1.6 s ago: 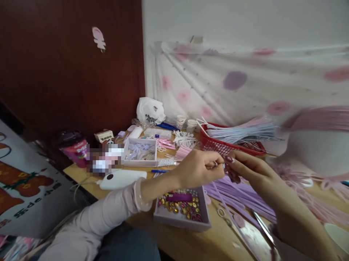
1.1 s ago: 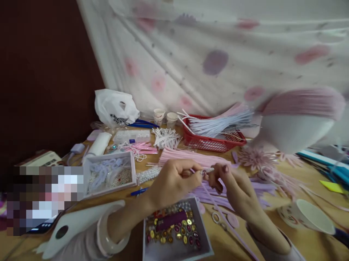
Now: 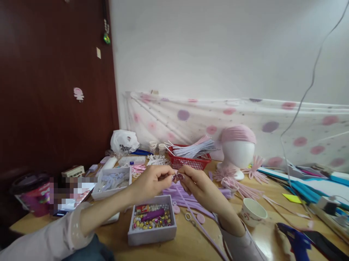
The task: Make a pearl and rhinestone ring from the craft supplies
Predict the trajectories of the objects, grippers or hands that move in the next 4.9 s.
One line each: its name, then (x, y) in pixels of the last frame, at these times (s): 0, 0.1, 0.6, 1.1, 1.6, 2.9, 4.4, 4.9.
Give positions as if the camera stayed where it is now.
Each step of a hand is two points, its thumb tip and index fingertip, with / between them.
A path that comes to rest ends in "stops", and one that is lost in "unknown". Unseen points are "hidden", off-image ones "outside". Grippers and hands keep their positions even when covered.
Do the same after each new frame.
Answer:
small pearl ring on thin wire: (177, 175) (178, 175) (183, 177) (179, 175) (163, 198) (162, 207) (163, 209) (160, 207)
left hand: (173, 176)/(175, 184) (175, 176)/(177, 184) (184, 177)/(180, 182) (174, 178)/(173, 184) (159, 200)/(158, 209) (156, 207)/(159, 215) (161, 207)/(161, 215) (157, 206)/(162, 212)
right hand: (180, 175)/(183, 184) (183, 177)/(183, 185) (189, 180)/(183, 183) (185, 165)/(183, 178) (164, 192)/(167, 199) (167, 202)/(167, 215) (168, 209)/(163, 210) (166, 201)/(165, 209)

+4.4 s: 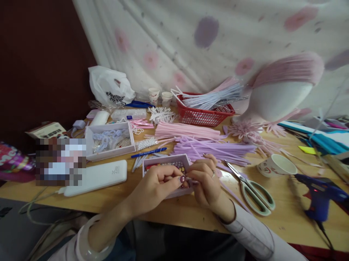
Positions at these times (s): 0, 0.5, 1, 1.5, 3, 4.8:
small pearl ring on thin wire: (187, 179) (181, 176) (180, 176) (182, 175) (182, 175) (179, 172)
left hand: (184, 179)/(185, 187) (177, 176)/(184, 182) (176, 177)/(183, 182) (178, 177)/(182, 177) (173, 175)/(180, 174) (168, 171)/(176, 171)
right hand: (192, 178)/(186, 180) (189, 168)/(187, 177) (189, 169)/(187, 177) (190, 167)/(188, 177) (185, 174)/(183, 178) (189, 175)/(181, 171)

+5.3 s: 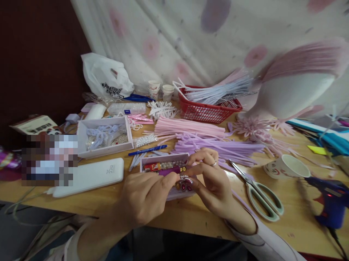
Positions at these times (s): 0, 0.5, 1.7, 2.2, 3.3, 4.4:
small pearl ring on thin wire: (183, 178) (185, 182) (158, 163) (140, 154) (168, 153) (167, 148)
blue pen: (148, 150) (148, 150) (140, 151) (165, 115) (188, 156) (185, 161)
left hand: (171, 181)/(177, 177) (181, 179)/(181, 185) (151, 165)/(164, 162) (138, 151)/(151, 145) (164, 158)/(170, 144) (161, 155)/(168, 143)
right hand: (188, 176)/(184, 179) (198, 174)/(187, 180) (146, 149)/(145, 152) (173, 127)/(165, 119) (196, 161)/(186, 152) (187, 168)/(180, 158)

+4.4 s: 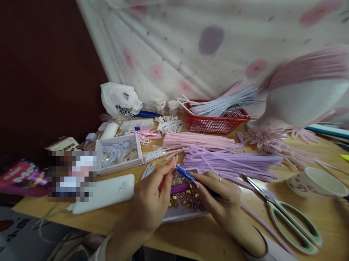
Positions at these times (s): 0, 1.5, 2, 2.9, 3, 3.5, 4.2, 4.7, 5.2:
small pearl ring on thin wire: (175, 165) (176, 169) (174, 167) (173, 171) (173, 171) (172, 171) (177, 170) stops
left hand: (169, 173)/(176, 161) (171, 173)/(178, 158) (174, 166)/(177, 157) (173, 173)/(180, 160) (172, 173)/(181, 161) (173, 172)/(184, 163) (170, 174)/(182, 160) (176, 169)/(180, 162) (182, 177)/(186, 168)

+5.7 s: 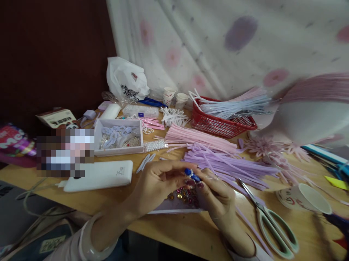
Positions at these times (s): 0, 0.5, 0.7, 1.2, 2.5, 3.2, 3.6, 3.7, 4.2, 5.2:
small pearl ring on thin wire: (191, 173) (196, 185) (194, 186) (192, 185) (153, 176) (164, 179) (163, 184) (163, 188) (166, 190) (158, 197)
blue pen: (195, 178) (195, 184) (193, 185) (192, 185) (168, 128) (159, 138) stops
left hand: (195, 179)/(199, 169) (196, 192)/(203, 181) (194, 193)/(201, 181) (188, 191)/(196, 182) (154, 177)/(159, 171) (166, 186)/(166, 178) (164, 186)/(167, 185) (164, 187)/(166, 189) (160, 186)/(164, 187) (160, 199)/(163, 198)
right hand: (198, 183)/(190, 172) (201, 186)/(191, 179) (200, 186)/(190, 177) (200, 186)/(188, 177) (171, 129)/(171, 127) (176, 184)/(174, 190) (176, 191)/(166, 199) (173, 194)/(168, 203) (172, 197)/(174, 210) (167, 202)/(157, 217)

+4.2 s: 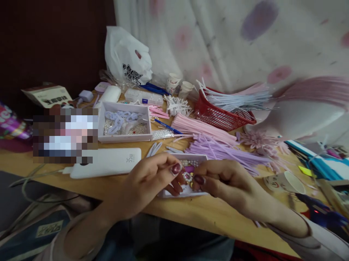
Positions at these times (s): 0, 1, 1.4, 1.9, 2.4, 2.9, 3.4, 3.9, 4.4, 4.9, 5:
small pearl ring on thin wire: (188, 176) (187, 182) (190, 184) (190, 184) (196, 179) (192, 184) (193, 176) (188, 176) (191, 186) (193, 181) (192, 184)
left hand: (186, 172)/(187, 173) (190, 184)/(191, 183) (184, 180)/(194, 182) (191, 182)/(194, 180) (188, 178)/(198, 182) (185, 183)/(196, 180) (185, 176)/(194, 170) (186, 175)/(181, 194) (189, 182)/(187, 192) (184, 178)/(196, 176) (185, 179)/(194, 180)
right hand: (196, 182)/(198, 193) (198, 186)/(189, 200) (201, 182)/(201, 198) (203, 191)/(195, 203) (204, 182)/(201, 198) (204, 181)/(203, 194) (204, 183)/(202, 196) (203, 186)/(195, 196) (199, 188)/(195, 202) (202, 182)/(201, 198) (200, 184)/(201, 201)

